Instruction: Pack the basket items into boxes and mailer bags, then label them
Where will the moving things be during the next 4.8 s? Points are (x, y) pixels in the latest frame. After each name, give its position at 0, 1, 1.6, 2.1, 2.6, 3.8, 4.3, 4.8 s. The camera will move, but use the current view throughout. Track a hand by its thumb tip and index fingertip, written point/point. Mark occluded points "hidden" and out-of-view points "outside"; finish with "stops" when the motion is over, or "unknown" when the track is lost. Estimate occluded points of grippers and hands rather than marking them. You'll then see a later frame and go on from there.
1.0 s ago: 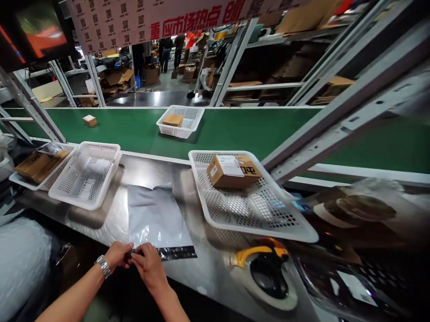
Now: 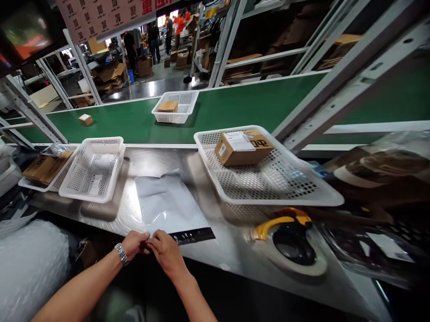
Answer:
grey plastic mailer bag: (171, 208) (162, 204) (175, 216) (174, 209) (171, 206) (163, 204) (159, 203) (155, 190)
left hand: (153, 232)/(149, 241) (137, 227)/(141, 234) (139, 226)/(133, 239) (173, 216)/(177, 202) (146, 231)/(159, 213) (131, 219)/(143, 212) (134, 227)/(145, 216) (134, 199)/(135, 212)

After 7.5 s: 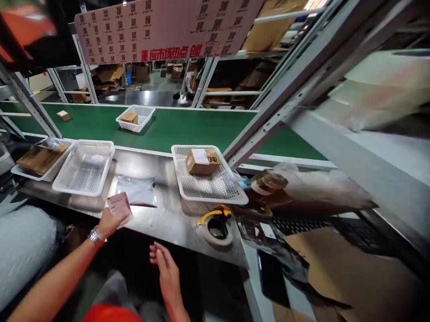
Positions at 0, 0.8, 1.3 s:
white shipping label: (120, 207) (169, 257) (175, 259)
left hand: (127, 211)/(126, 209) (187, 288)/(181, 278) (196, 295)/(187, 281)
right hand: (160, 248)/(152, 242) (198, 300)/(187, 288) (202, 300)/(192, 292)

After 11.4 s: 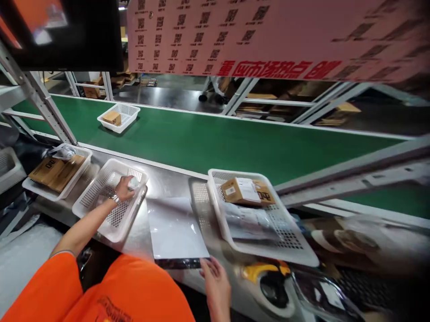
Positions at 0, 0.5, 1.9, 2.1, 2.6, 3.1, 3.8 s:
small white wrapped item: (135, 183) (195, 256) hidden hidden hidden hidden hidden
left hand: (131, 194)/(133, 179) (172, 257)/(179, 239) (175, 259)/(180, 240) (176, 250)/(181, 234) (168, 255)/(176, 241) (161, 254)/(168, 240) (156, 252)/(165, 248)
right hand: (199, 257)/(207, 255) (193, 254)/(195, 250) (188, 242)/(184, 245) (196, 263)/(193, 262) (209, 264)/(206, 262) (212, 264)/(209, 265) (158, 264)/(155, 265)

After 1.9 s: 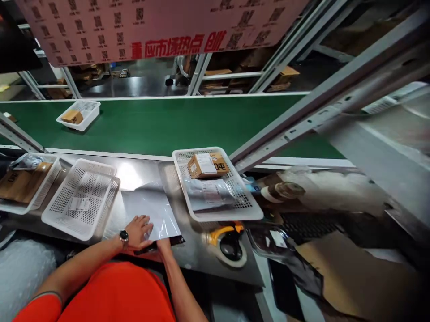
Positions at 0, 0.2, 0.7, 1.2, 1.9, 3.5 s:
grey plastic mailer bag: (150, 215) (151, 217) (149, 217) (150, 216) (152, 216) (140, 211)
left hand: (149, 240)/(154, 222) (151, 232)/(156, 216) (146, 238)/(153, 223) (141, 238)/(147, 224) (136, 238)/(144, 232) (120, 249)/(130, 230)
right hand: (158, 222)/(156, 226) (164, 239)/(165, 239) (181, 237)/(180, 235) (184, 236)/(182, 237) (137, 248)/(136, 249) outside

